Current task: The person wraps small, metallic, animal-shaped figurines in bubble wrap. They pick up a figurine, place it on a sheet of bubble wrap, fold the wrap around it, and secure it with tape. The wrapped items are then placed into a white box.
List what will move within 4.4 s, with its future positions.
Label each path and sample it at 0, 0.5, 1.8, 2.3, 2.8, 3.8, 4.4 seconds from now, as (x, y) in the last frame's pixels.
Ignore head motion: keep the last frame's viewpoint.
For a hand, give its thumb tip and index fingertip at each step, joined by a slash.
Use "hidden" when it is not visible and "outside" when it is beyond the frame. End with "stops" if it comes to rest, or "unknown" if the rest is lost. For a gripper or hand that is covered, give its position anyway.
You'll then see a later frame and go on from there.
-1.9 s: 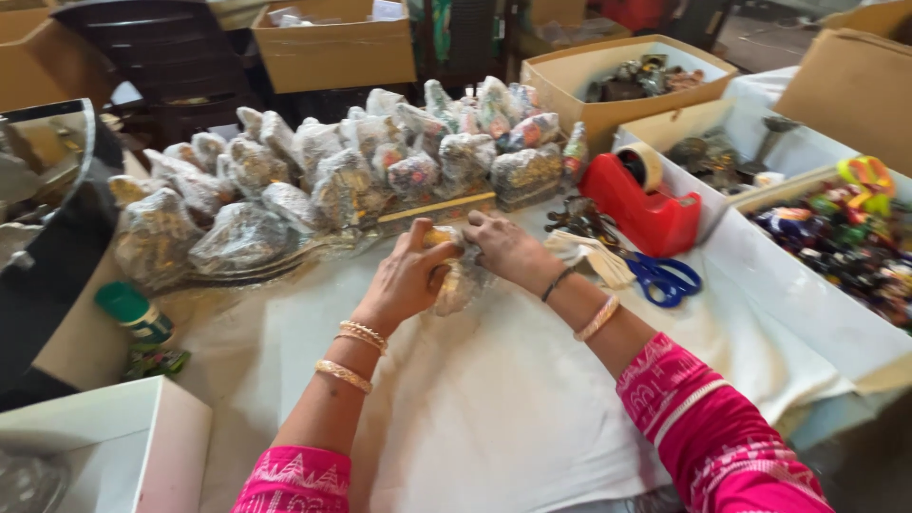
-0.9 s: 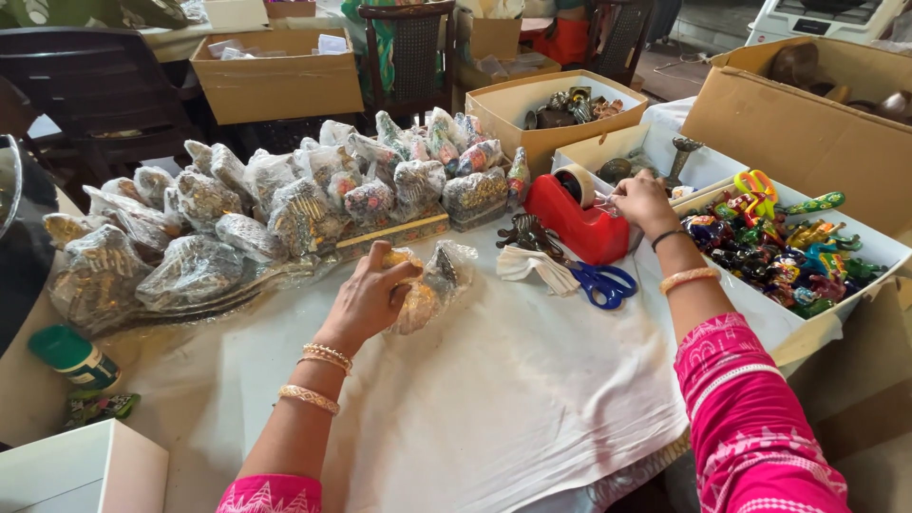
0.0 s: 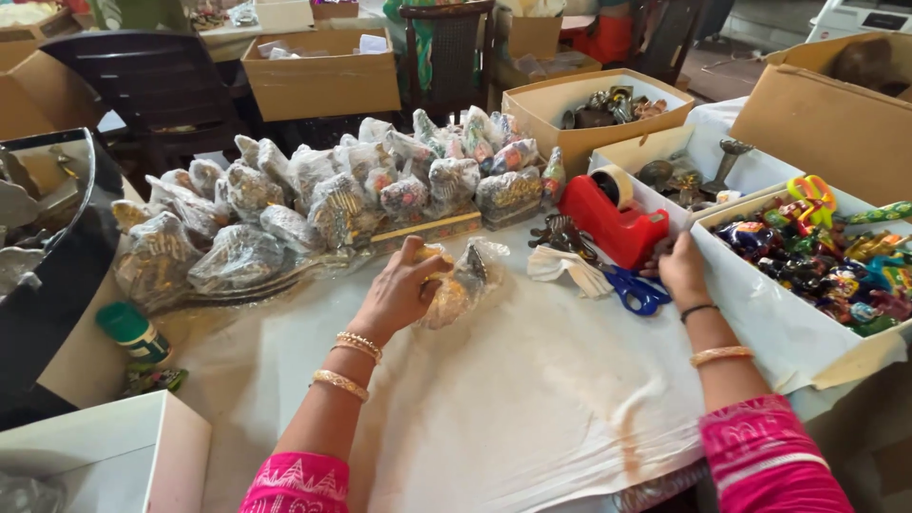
left hand: (437, 285)/(449, 268) (436, 284)/(446, 263) (435, 283)/(441, 255) (437, 284)/(444, 258) (444, 283)/(444, 259) (441, 282)/(433, 248) (431, 291)/(450, 261)
right hand: (661, 246)/(665, 239) (481, 269)/(481, 269) (445, 267)/(455, 269) (446, 277)/(457, 272) (451, 289)/(462, 274) (501, 226)/(509, 232) (495, 243)/(491, 244)

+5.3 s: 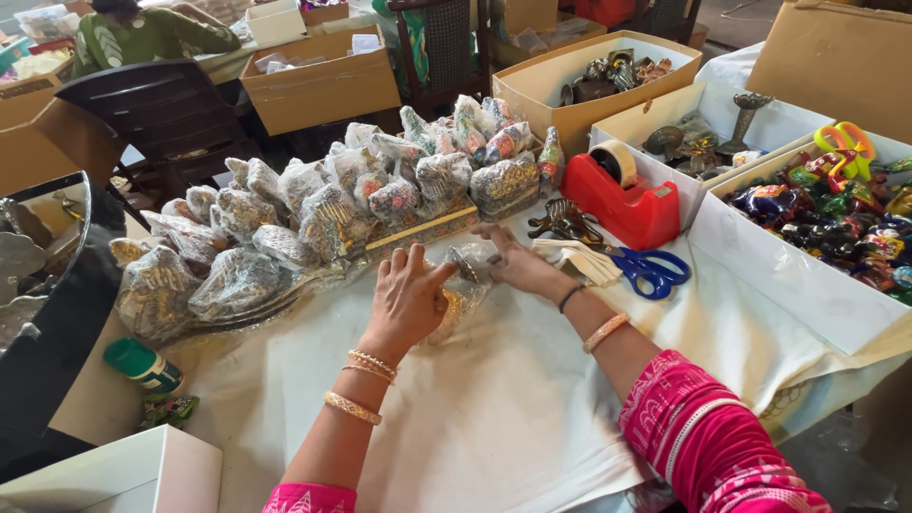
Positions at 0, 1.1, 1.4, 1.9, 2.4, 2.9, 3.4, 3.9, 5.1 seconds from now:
bubble-wrapped metal figurine: (455, 292) (451, 304) (451, 304) (451, 305) (438, 297) (435, 298) (428, 294) (427, 298) (423, 299)
left hand: (434, 295)/(454, 264) (432, 299)/(455, 270) (431, 300)/(453, 268) (434, 299)/(447, 257) (440, 300)/(453, 266) (444, 298)/(456, 283) (465, 301)/(457, 276) (467, 286)/(462, 279) (459, 285)/(464, 265)
right hand: (488, 275)/(475, 234) (474, 267)/(472, 264) (478, 273)/(481, 275) (473, 271)/(477, 262) (492, 307)/(486, 287) (477, 280)/(466, 255) (472, 276)/(462, 262) (471, 270)/(477, 261) (476, 261)/(467, 270)

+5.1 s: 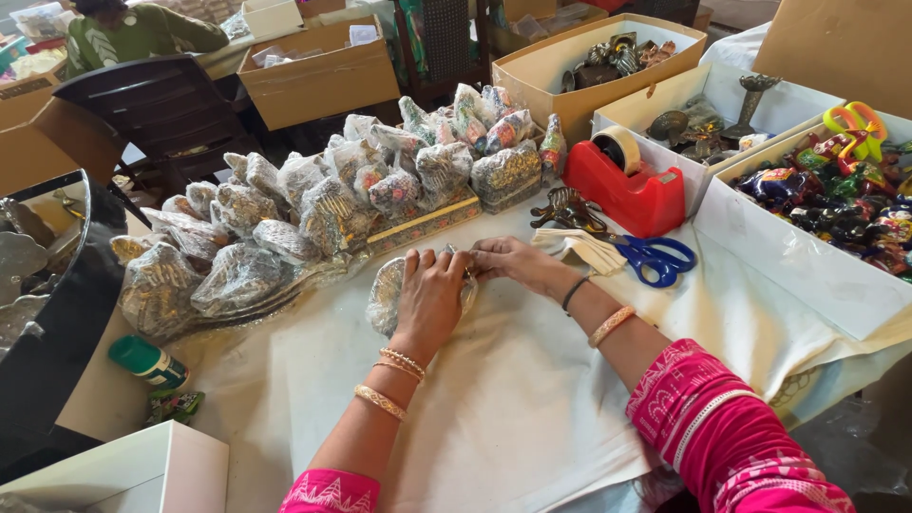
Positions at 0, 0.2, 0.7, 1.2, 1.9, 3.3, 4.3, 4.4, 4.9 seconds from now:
bubble-wrapped metal figurine: (422, 294) (421, 296) (419, 298) (434, 313) (432, 310) (438, 309) (442, 320) stops
left hand: (458, 278)/(463, 259) (456, 280)/(456, 240) (455, 275)/(450, 249) (432, 266)/(441, 238) (447, 262)/(460, 253) (445, 265)/(455, 260) (444, 269)/(449, 267) stops
right hand: (475, 254)/(466, 263) (470, 270)/(470, 262) (463, 282)/(456, 268) (461, 283)/(457, 274) (471, 287)/(464, 256) (483, 266)/(475, 245) (674, 157)/(676, 154) (665, 160)/(672, 155) (683, 149)/(690, 136)

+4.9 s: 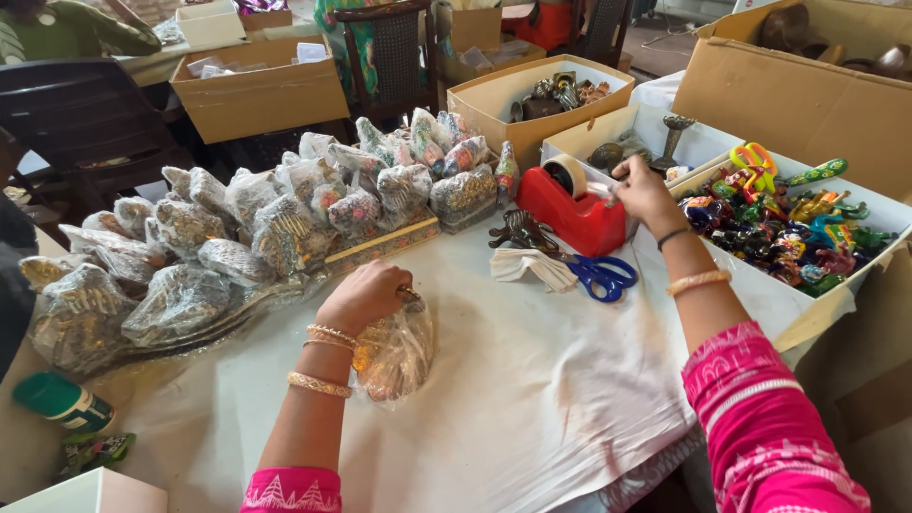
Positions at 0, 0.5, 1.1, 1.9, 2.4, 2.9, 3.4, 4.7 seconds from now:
bubble-wrapped metal figurine: (395, 348) (395, 346) (395, 345) (396, 346) (398, 344) (399, 344) (397, 291) (407, 276)
left hand: (398, 297)/(402, 290) (401, 295)/(402, 274) (393, 293)/(400, 262) (393, 292)/(397, 262) (391, 293)/(398, 256) (397, 290)/(396, 256) (364, 245)/(365, 224) (370, 240)/(377, 192)
right hand: (614, 183)/(619, 172) (617, 207)/(622, 209) (445, 255)/(446, 255) (409, 294)/(393, 281) (410, 285)/(403, 286) (402, 292)/(394, 289) (416, 268)/(408, 269) (410, 286)/(390, 282)

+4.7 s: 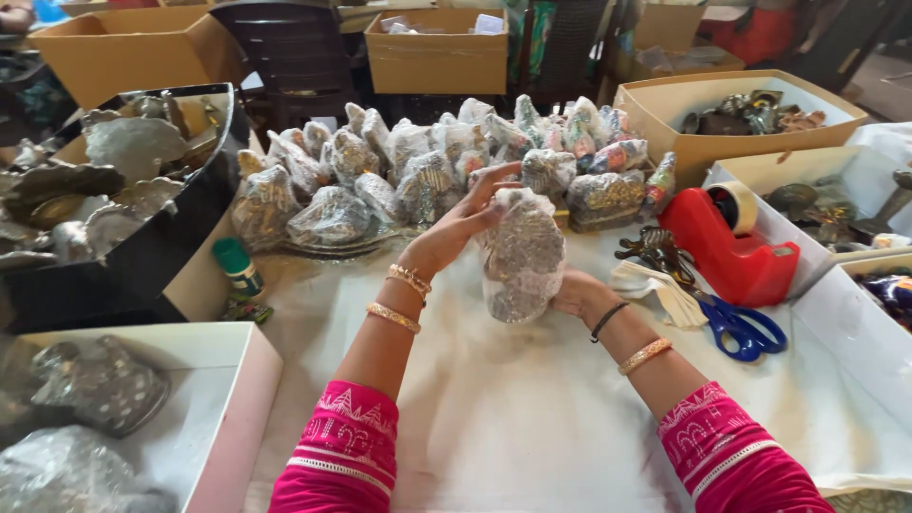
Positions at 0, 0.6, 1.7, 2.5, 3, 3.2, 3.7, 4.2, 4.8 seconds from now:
bubble-wrapped metal figurine: (522, 254) (473, 240) (40, 391) (66, 404) (39, 402) (166, 326) stops
left hand: (502, 209)/(519, 167) (472, 184)/(461, 182) (56, 333)/(50, 324) (108, 335)/(100, 332) (80, 318)/(55, 322) (68, 314)/(46, 313) (294, 457)/(271, 447) (204, 167)/(197, 170) (82, 158)/(85, 147)
right hand: (518, 266)/(500, 257) (516, 221)/(486, 232) (175, 341)/(156, 345) (211, 382)/(221, 373) (188, 401)/(223, 393) (218, 362)/(235, 363) (404, 326)/(426, 325) (460, 303)/(484, 303) (492, 299)/(513, 305)

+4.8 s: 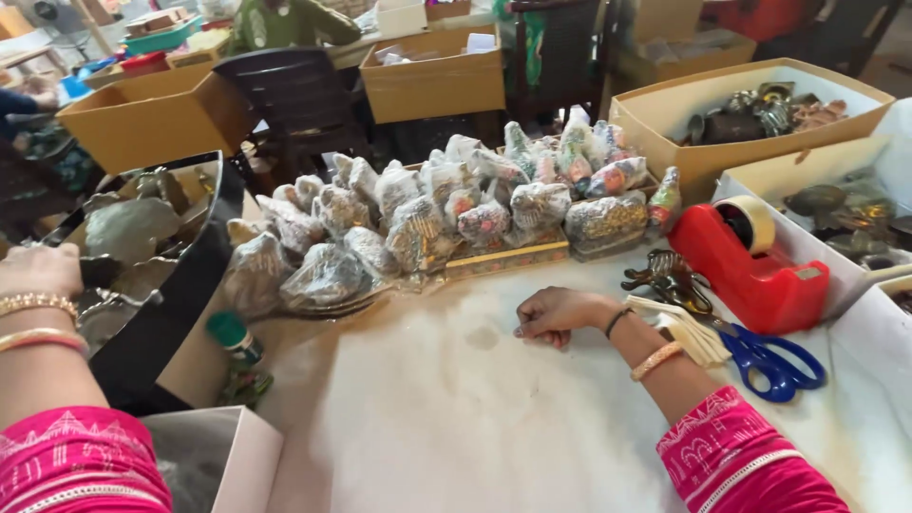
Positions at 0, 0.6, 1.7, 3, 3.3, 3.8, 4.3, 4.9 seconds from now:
fan-tailed metal peacock figurine: (94, 271) (110, 246) (108, 218) (499, 241) (477, 242) (447, 232) (449, 229) (457, 237)
left hand: (98, 232)/(100, 220) (94, 220)/(100, 221) (80, 179)/(115, 175) (454, 247)/(487, 239) (474, 248)/(505, 242) (488, 240)/(498, 247) (495, 246)/(482, 212) (485, 241)/(475, 201)
right hand: (516, 334)/(539, 338) (527, 328)/(551, 332) (526, 330)/(546, 336) (505, 236)/(488, 242) (500, 235)/(503, 232) (498, 238)/(498, 229) (512, 218)/(519, 213) (520, 206)/(520, 220)

